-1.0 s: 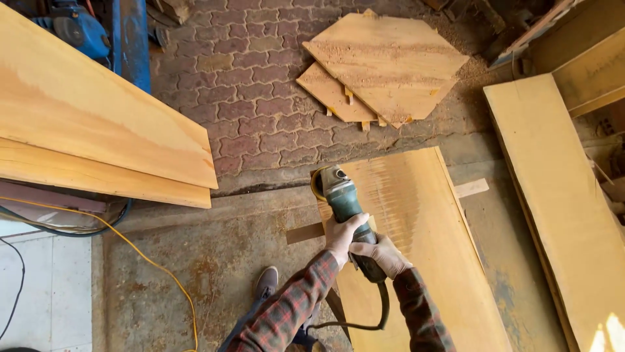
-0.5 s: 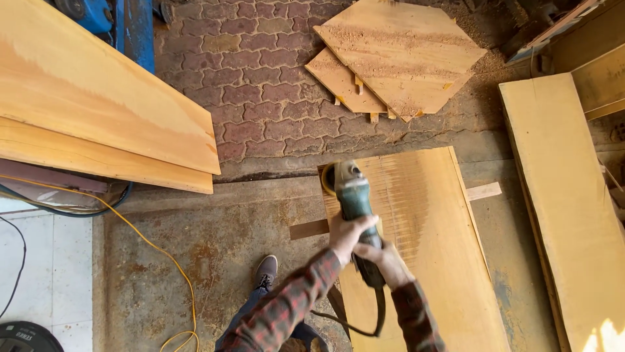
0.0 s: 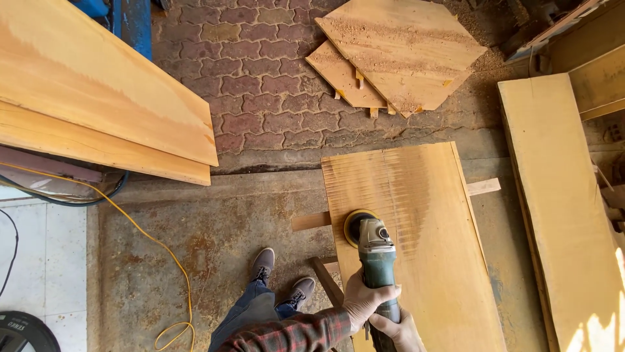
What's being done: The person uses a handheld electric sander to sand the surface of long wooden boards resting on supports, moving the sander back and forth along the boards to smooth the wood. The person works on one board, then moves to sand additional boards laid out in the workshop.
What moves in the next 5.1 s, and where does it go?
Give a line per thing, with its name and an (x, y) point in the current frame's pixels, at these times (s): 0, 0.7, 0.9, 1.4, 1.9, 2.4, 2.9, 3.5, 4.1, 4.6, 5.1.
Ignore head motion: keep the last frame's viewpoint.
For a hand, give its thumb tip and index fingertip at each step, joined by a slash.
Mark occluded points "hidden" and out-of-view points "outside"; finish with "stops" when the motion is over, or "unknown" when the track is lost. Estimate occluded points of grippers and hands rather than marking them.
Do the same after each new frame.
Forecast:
teal and silver electric sander: (378, 268) (348, 186) (350, 201) (342, 221) (347, 220) (339, 182) (370, 263) (356, 256) (337, 188) (339, 246) (336, 188)
left hand: (397, 289)/(389, 276) (362, 197)/(357, 195) (366, 213)/(359, 210) (359, 232)/(348, 221) (363, 234)/(356, 228) (354, 194)/(351, 189) (385, 281)/(378, 270) (372, 273)/(365, 263) (351, 199)/(347, 196) (355, 261)/(349, 253) (350, 199)/(347, 197)
right hand: (373, 316)/(374, 307) (343, 223)/(344, 221) (348, 240)/(349, 237) (340, 262)/(342, 256) (346, 262)/(347, 263) (335, 220)/(337, 222) (366, 308)/(367, 309) (352, 299)/(354, 294) (333, 225)/(337, 225) (337, 288)/(341, 284) (331, 223)/(332, 222)

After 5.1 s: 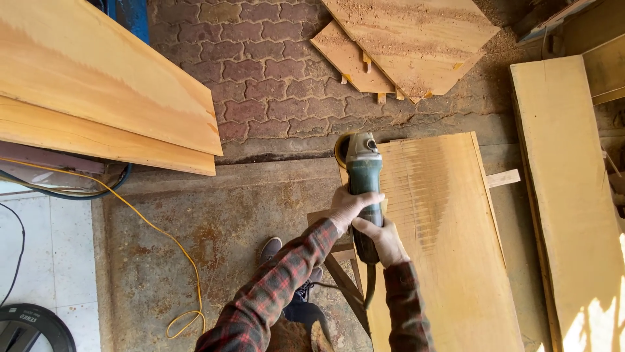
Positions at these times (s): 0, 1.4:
teal and silver electric sander: (363, 184) (444, 256)
left hand: (379, 197)/(374, 193) (454, 277)/(444, 265)
right hand: (358, 221)/(357, 218) (419, 277)/(404, 279)

